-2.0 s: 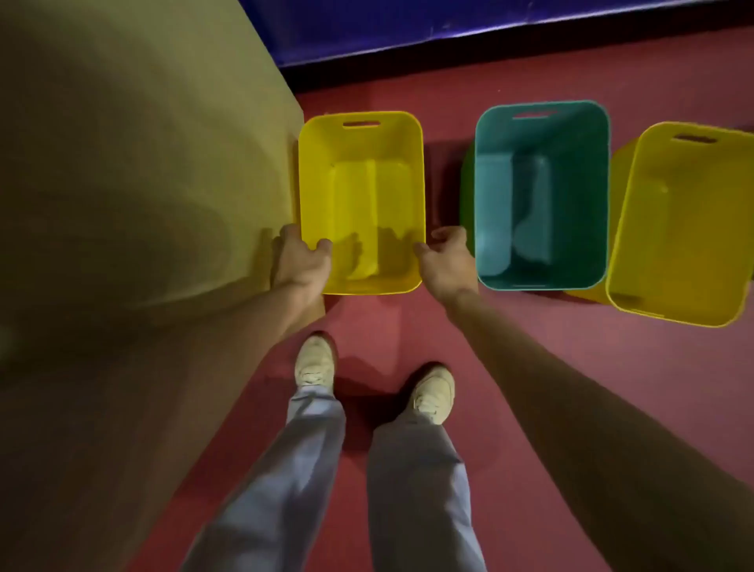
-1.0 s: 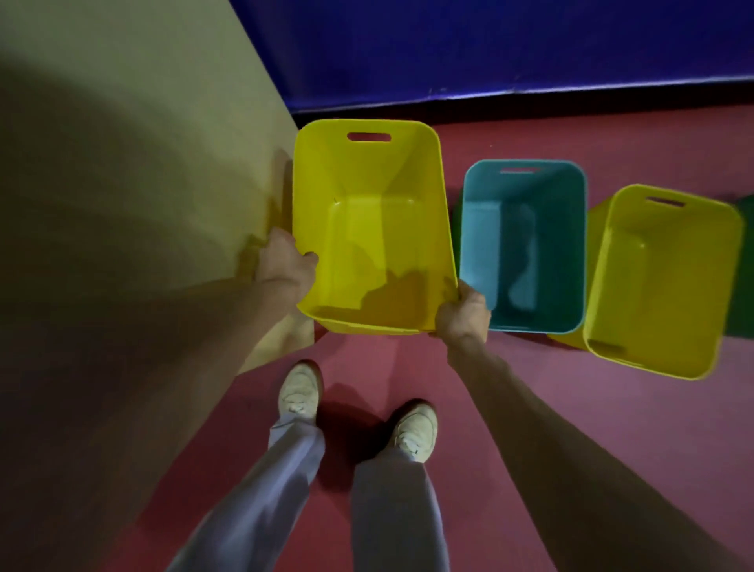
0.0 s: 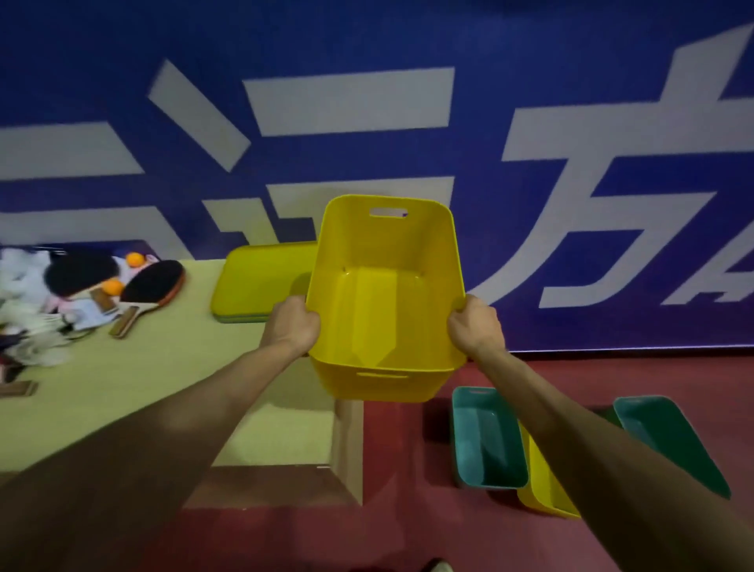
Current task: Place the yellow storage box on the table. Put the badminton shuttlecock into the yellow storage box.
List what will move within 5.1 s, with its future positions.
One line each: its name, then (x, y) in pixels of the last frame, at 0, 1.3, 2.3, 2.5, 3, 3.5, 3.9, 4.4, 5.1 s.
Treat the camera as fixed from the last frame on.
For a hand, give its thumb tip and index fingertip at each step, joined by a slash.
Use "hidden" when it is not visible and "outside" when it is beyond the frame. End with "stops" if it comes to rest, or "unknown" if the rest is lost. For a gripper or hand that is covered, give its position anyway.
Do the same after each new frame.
yellow storage box: (386, 297) (247, 351) (254, 354) stops
white feather shuttlecocks: hidden hidden hidden hidden (12, 313) (12, 313) (12, 313) (12, 320) (22, 343)
white feather shuttlecocks with black bands: hidden (43, 352) (43, 352) (43, 352) (43, 352) (43, 352) (33, 356) (33, 362) (88, 372)
left hand: (307, 313)/(312, 315) (135, 362)/(152, 378) outside outside outside outside outside outside/(6, 304) outside/(6, 352)
right hand: (456, 313)/(453, 315) (274, 374)/(288, 359) outside outside outside outside/(49, 335) (2, 351)/(28, 356) (11, 349)/(24, 359) (61, 360)/(75, 367)

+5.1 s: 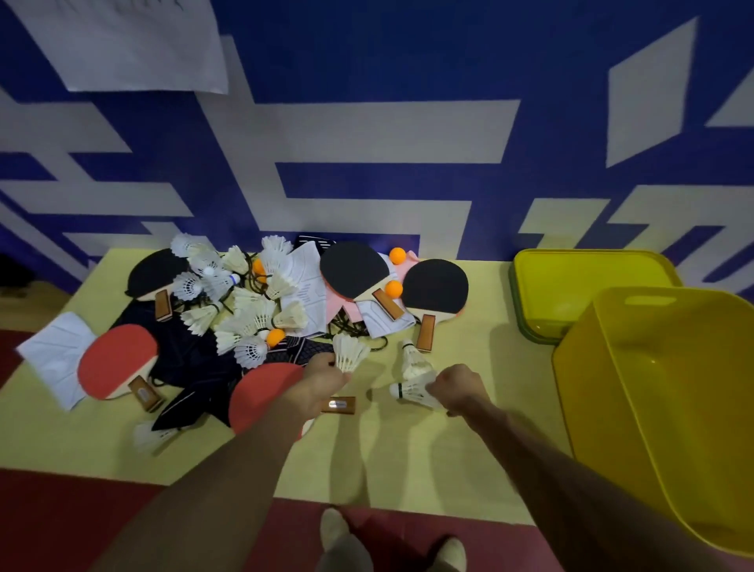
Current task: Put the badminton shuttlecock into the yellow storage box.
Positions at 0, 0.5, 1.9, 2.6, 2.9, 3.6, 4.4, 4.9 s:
white feather shuttlecocks: (349, 353) (422, 368) (659, 285) (621, 373) (621, 373) hidden hidden hidden
white feather shuttlecocks with black bands: (416, 390) (477, 368) (727, 330) (645, 464) stops
white plastic shuttlecock with blue band: (251, 350) (251, 350) (251, 350) (251, 350) (251, 350) (251, 350) (251, 350) (218, 326)
bunch of white feather shuttlecocks: (291, 316) (291, 316) (291, 316) (291, 316) (291, 316) (291, 316) (284, 314) (312, 260)
left hand: (347, 375)/(350, 366) (411, 391)/(410, 366) (687, 315)/(675, 292) (677, 338)/(670, 326) (559, 298)/(560, 295) (243, 305)/(255, 301) (231, 334)/(238, 313) (205, 321)/(200, 287)
right hand: (430, 385)/(436, 392) (496, 368)/(496, 371) outside (748, 366)/(730, 362) (630, 290)/(614, 292) (306, 304)/(305, 303) (273, 321)/(281, 308) (277, 282)/(292, 263)

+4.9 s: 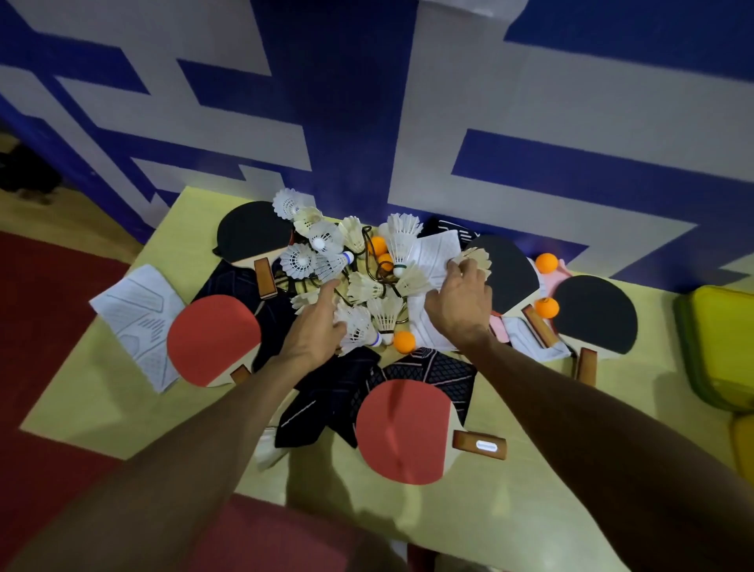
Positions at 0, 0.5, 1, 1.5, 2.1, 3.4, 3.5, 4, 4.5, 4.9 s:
white plastic shuttlecock with blue band: (357, 329) (355, 332) (367, 332) (646, 353) outside hidden hidden hidden hidden hidden
bunch of white feather shuttlecocks: (471, 262) (431, 271) (429, 283) (685, 282) outside hidden hidden hidden hidden hidden
pair of white feather shuttlecocks: hidden hidden hidden (363, 341) (363, 341) (363, 341) (363, 341) (356, 340) (326, 328) (333, 335)
pair of cream feather shuttlecocks: hidden hidden hidden (394, 324) (394, 324) (394, 324) (394, 324) (384, 327) (385, 315) (374, 302)
left hand: (344, 322)/(339, 277) (337, 328)/(352, 304) (353, 327)/(358, 311) (625, 341)/(658, 329) outside (365, 338)/(376, 326) (338, 344)/(351, 332) (349, 345)/(358, 331) (306, 323)/(305, 299) (321, 320)/(313, 307)
right hand: (437, 288)/(452, 264) (417, 280)/(434, 266) (429, 286)/(436, 287) (733, 295)/(726, 304) outside (435, 331)/(437, 332) (410, 333)/(415, 329) (387, 338)/(387, 331) (385, 316)/(394, 314) (381, 301)/(342, 272)

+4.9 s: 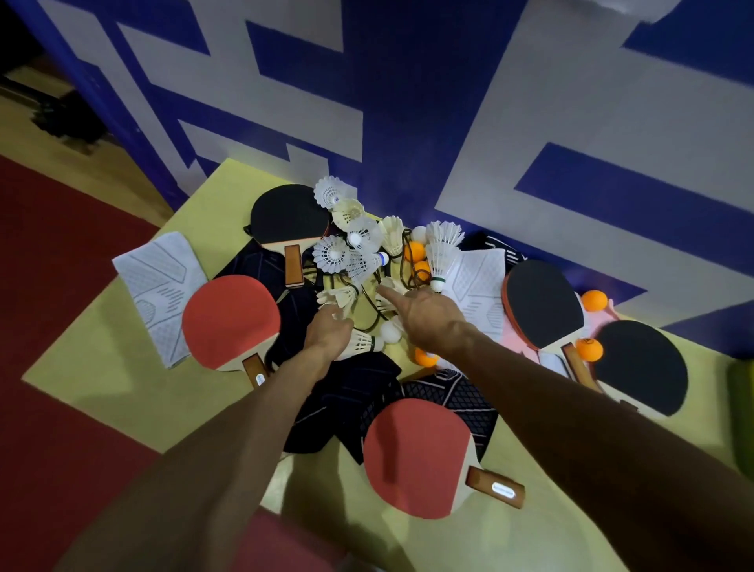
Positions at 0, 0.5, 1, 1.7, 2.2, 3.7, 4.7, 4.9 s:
pair of white feather shuttlecocks: (357, 340) (360, 319) (365, 317) (521, 362) outside hidden hidden hidden
pair of cream feather shuttlecocks: (406, 313) (404, 309) (410, 309) (608, 366) outside hidden hidden hidden
left hand: (347, 321)/(340, 306) (364, 312)/(362, 314) (360, 308)/(358, 312) (507, 353)/(491, 351) outside (494, 326)/(498, 329) (361, 256)/(386, 229) (373, 253)/(390, 242)
right hand: (414, 313)/(378, 275) (418, 315)/(413, 302) (413, 316)/(421, 303) (621, 374)/(621, 368) outside (566, 362)/(554, 364) (439, 255)/(441, 234) (444, 252)/(447, 235)

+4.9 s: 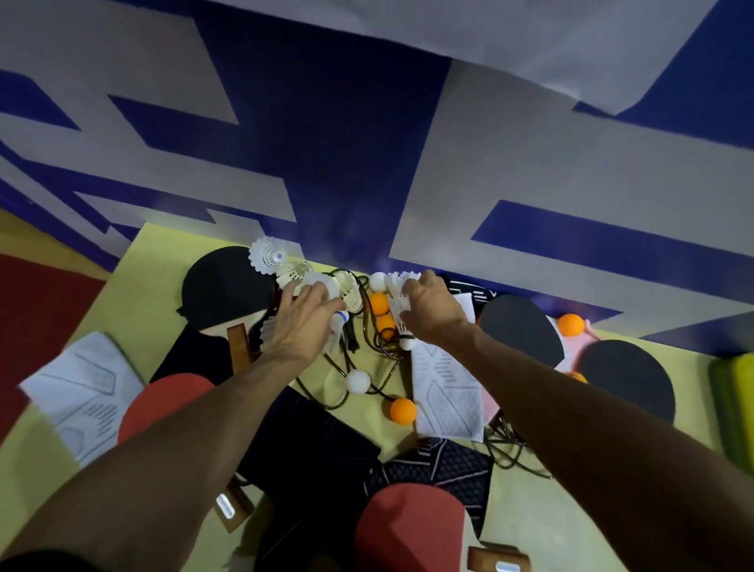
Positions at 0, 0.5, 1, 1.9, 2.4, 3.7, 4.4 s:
white plastic shuttlecocks: (325, 307) (329, 317) (419, 358) outside hidden hidden hidden
white feather shuttlecock with dark band: (403, 301) (405, 324) (492, 332) outside hidden hidden hidden
bunch of white plastic shuttlecocks: (280, 335) (280, 335) (280, 335) hidden hidden (279, 330) (296, 301)
bunch of cream feather shuttlecocks: (348, 290) (348, 290) hidden hidden hidden (336, 289) (365, 285)
left hand: (327, 321)/(344, 303) (313, 316)/(327, 311) (412, 337)/(430, 331) outside outside (265, 332)/(290, 289) (270, 290)/(284, 286)
right hand: (406, 307)/(407, 283) (407, 315)/(409, 303) (513, 345)/(521, 331) outside outside (325, 322)/(322, 296) (361, 306)/(358, 294)

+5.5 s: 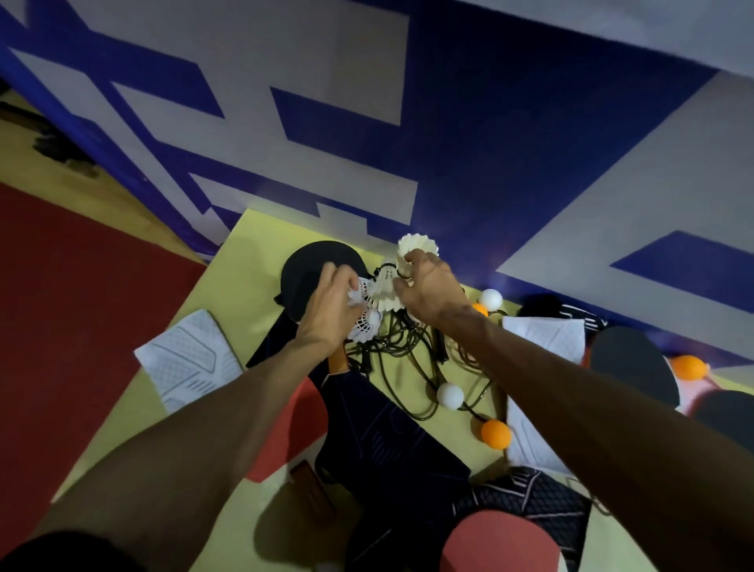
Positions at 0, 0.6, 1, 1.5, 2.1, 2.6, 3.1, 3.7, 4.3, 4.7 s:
bunch of white plastic shuttlecocks: (364, 313) (366, 299) (369, 304) (346, 519) outside outside outside outside outside outside
bunch of cream feather shuttlecocks: (403, 269) (406, 276) (436, 289) (421, 475) outside outside outside outside hidden outside
left hand: (363, 305)/(357, 291) (363, 289)/(364, 275) (360, 290)/(362, 279) (335, 505)/(336, 492) outside outside outside outside outside outside
right hand: (396, 275)/(407, 253) (415, 268)/(415, 262) (455, 275)/(455, 276) (447, 466)/(436, 445) outside/(439, 553) outside/(445, 569) outside outside unknown

